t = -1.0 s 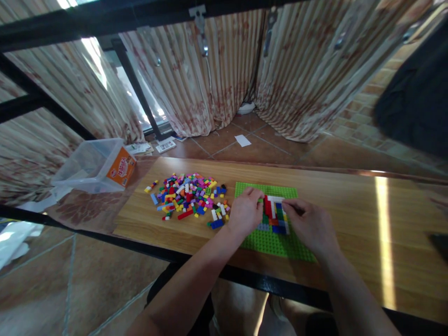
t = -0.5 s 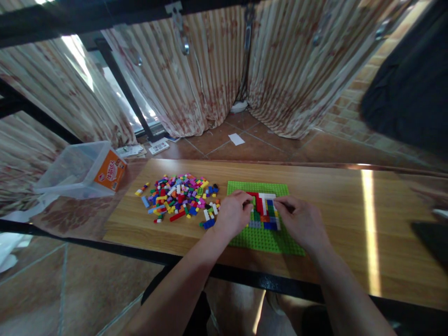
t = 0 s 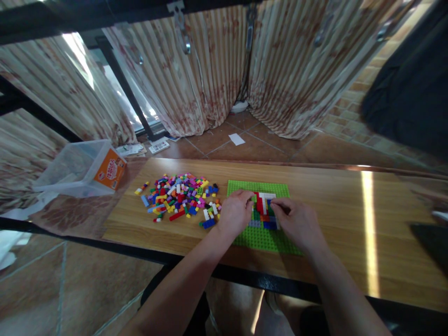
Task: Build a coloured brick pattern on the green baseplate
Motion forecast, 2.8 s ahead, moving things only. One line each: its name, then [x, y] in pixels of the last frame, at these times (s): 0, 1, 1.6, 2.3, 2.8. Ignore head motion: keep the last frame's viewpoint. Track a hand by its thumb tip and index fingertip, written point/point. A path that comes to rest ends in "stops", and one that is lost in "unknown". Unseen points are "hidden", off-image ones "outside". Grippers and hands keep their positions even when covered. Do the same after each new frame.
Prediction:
left hand: [251, 202]/[256, 198] [252, 205]/[255, 206] [180, 178]/[186, 174] [192, 192]/[198, 185] [196, 194]/[203, 189]
right hand: [274, 204]/[268, 205] [268, 204]/[258, 200] [274, 202]/[270, 200] [267, 203]/[263, 201] [268, 203]/[264, 201]

